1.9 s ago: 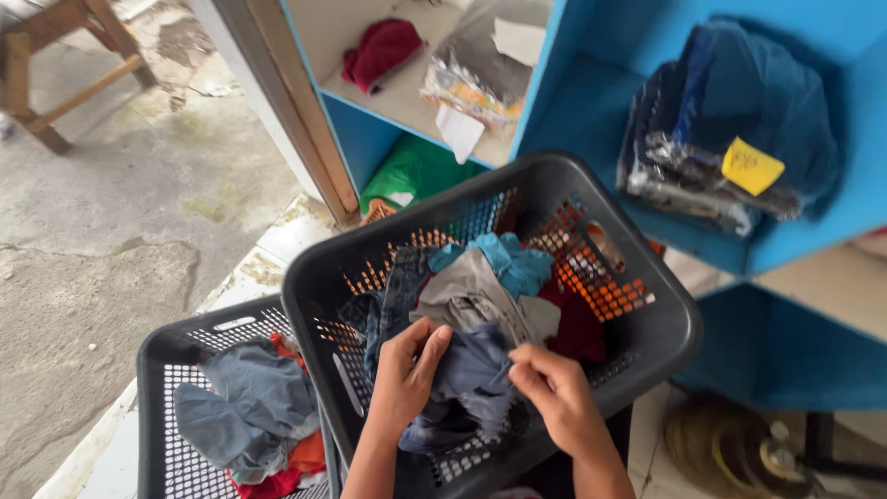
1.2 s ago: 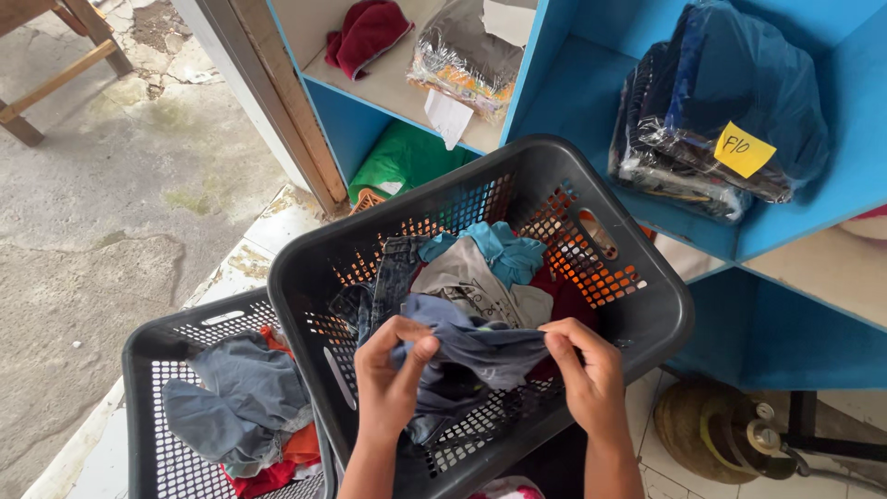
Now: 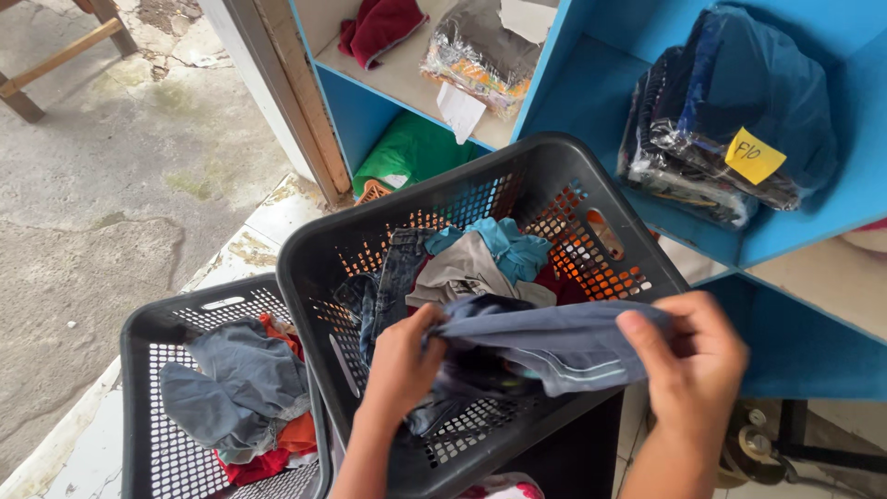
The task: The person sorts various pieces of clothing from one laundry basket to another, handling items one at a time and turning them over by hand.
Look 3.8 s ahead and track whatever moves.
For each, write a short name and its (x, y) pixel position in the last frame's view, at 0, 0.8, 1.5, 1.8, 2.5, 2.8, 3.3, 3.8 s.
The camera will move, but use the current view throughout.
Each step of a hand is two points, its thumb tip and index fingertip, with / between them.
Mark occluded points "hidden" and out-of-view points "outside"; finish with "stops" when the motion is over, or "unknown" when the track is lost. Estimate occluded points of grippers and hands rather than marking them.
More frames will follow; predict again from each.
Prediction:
navy garment with colorful print: (527, 349) (481, 369) (509, 368) (490, 367) (519, 360) (499, 359) (481, 332) (441, 344)
left hand: (440, 344)/(442, 326) (429, 314)/(413, 292) (469, 338)/(476, 330) (436, 354)/(439, 344) (498, 389)/(503, 366) (476, 357)/(471, 349) (432, 311)/(429, 313) (358, 298)/(332, 288)
right hand: (629, 316)/(654, 320) (530, 346)/(542, 344) (570, 353)/(582, 360) (569, 364)/(567, 352) (555, 317)/(545, 305) (531, 330)/(521, 302) (511, 334)/(515, 273) (514, 384)/(510, 332)

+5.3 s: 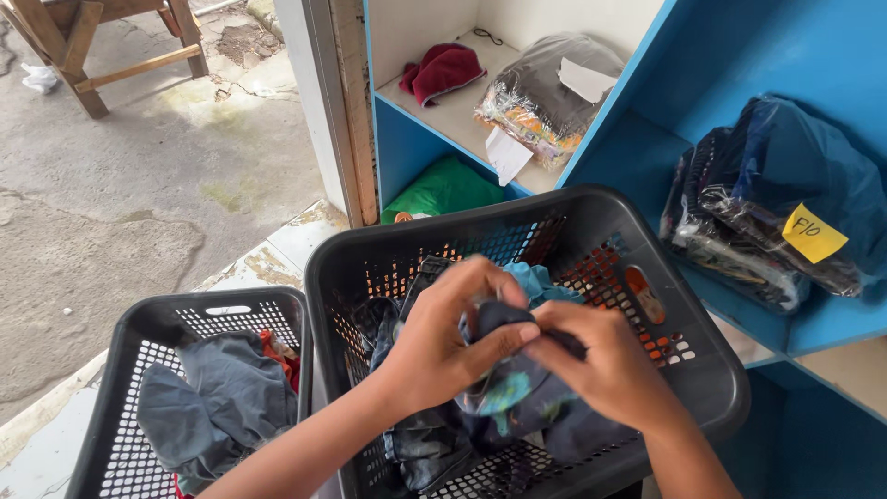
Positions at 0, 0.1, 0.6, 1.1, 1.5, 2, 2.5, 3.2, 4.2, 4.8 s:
navy garment with colorful print: (520, 381) (523, 367) (672, 321) (467, 319) (405, 283) (327, 262) (167, 329) (221, 391) stops
light grey garment: (481, 300) (481, 300) (481, 300) (481, 300) (481, 300) (481, 300) (481, 300) (481, 300) (512, 337) (520, 308)
left hand: (532, 346)/(509, 291) (539, 378)/(496, 258) (480, 377)/(488, 348) (468, 288)/(462, 245) (413, 277)/(393, 223) (321, 310)/(240, 201) (121, 312)/(75, 278) (230, 438)/(207, 421) (471, 329)/(479, 324) (539, 249)/(530, 228)
right hand: (523, 350)/(527, 321) (549, 316)/(552, 313) (811, 251)/(827, 241) (475, 323)/(500, 257) (501, 306)/(505, 246) (421, 249)/(405, 230) (197, 368)/(174, 309) (295, 358)/(277, 329) (535, 408)/(530, 382) (554, 340)/(601, 288)

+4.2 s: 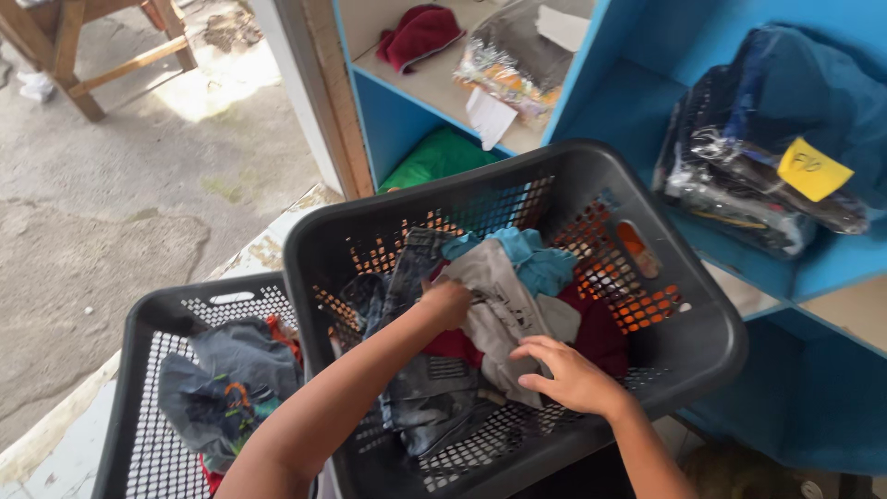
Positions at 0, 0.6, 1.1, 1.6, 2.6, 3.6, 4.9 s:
light grey garment: (502, 312) (473, 285) (484, 312) (554, 317) (537, 316) (485, 327) (534, 317)
left hand: (459, 308)/(468, 302) (485, 222)/(475, 200) (490, 291)/(457, 216) (453, 296)/(467, 285) (450, 285)/(458, 254) (461, 297)/(490, 264) (447, 287)/(473, 274)
right hand: (522, 381)/(517, 356) (518, 314)/(563, 254) (525, 276)/(516, 260) (707, 219)/(694, 215) (671, 243)/(647, 244) (574, 268)/(594, 244) (663, 269)/(724, 239)

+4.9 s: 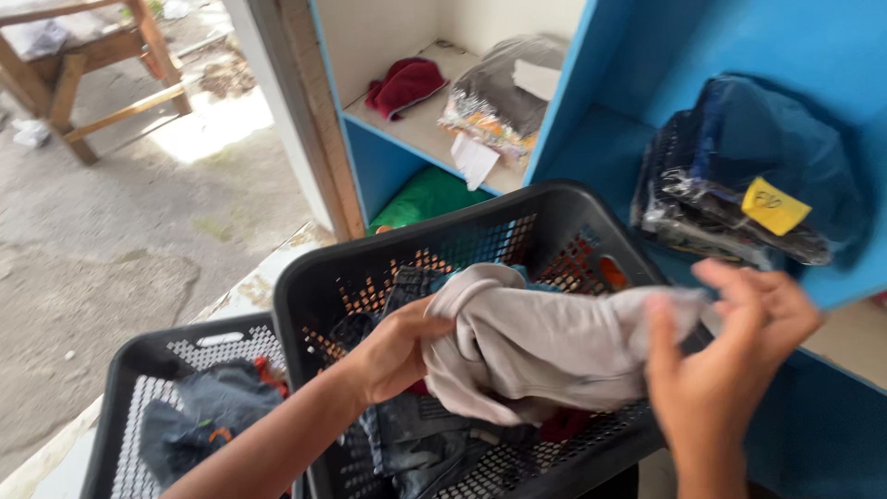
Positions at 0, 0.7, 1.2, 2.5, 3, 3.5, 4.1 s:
light grey garment: (534, 347) (535, 396) (468, 336) (490, 386) (486, 386) (507, 389) (490, 383)
left hand: (452, 317)/(475, 306) (448, 359)/(471, 330) (436, 302)/(468, 284) (486, 369)/(467, 369) (454, 401)/(448, 398) (471, 427)/(455, 409) (488, 416)/(486, 384)
right hand: (651, 303)/(704, 277) (583, 329)/(568, 317) (499, 360)/(513, 337) (529, 364)/(528, 349) (485, 409)/(485, 404) (539, 386)/(552, 373) (507, 381)/(516, 380)

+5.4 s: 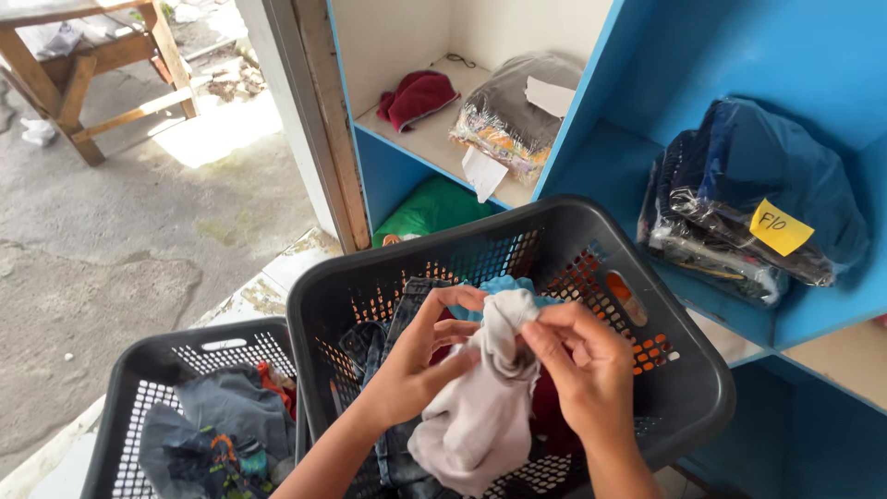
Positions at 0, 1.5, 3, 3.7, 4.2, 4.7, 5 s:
light grey garment: (485, 395) (443, 360) (460, 341) (464, 352) (467, 358) (454, 336) (451, 320)
large black laundry basket: (509, 353) (509, 353) (509, 353) (509, 353) (509, 353) (509, 353) (495, 369)
left hand: (476, 365)/(481, 324) (409, 418)/(418, 392) (416, 340)/(417, 309) (407, 312)/(427, 309) (427, 318)/(439, 316) (404, 292)/(424, 289) (410, 274)/(429, 268)
right hand: (530, 330)/(532, 330) outside/(480, 457) (513, 307)/(510, 296) (505, 338)/(515, 326) (503, 348)/(503, 334) (502, 487)/(506, 450) outside

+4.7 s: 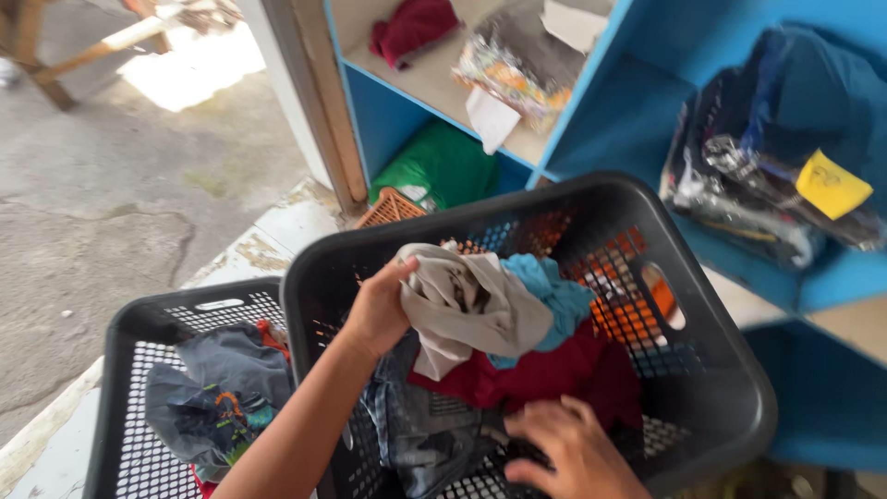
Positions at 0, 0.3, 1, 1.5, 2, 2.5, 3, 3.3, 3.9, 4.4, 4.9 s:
light grey garment: (468, 308) (466, 292) (427, 334) (467, 334) (470, 347) (516, 334) (517, 351) (507, 343) (533, 372) (492, 345) (575, 341)
large black laundry basket: (527, 347) (523, 353) (505, 328) (511, 323) stops
left hand: (411, 258)/(433, 252) (418, 238)/(440, 229) (425, 298)/(437, 287) (480, 317)/(482, 295) (443, 336)/(464, 314) (462, 317)/(460, 303) (478, 304)/(506, 298) (495, 312)/(508, 309) (521, 418)/(521, 367) (512, 375)/(488, 288) (473, 335)/(468, 314)
right hand: (517, 464)/(522, 425) (565, 492)/(572, 491) (498, 419)/(508, 416) (512, 366)/(529, 331) (493, 333)/(492, 312) (589, 310)/(566, 307) (542, 360)/(561, 314) (505, 354)/(525, 302) (574, 337)/(569, 318) (527, 348)/(535, 344) (724, 335)/(697, 322)

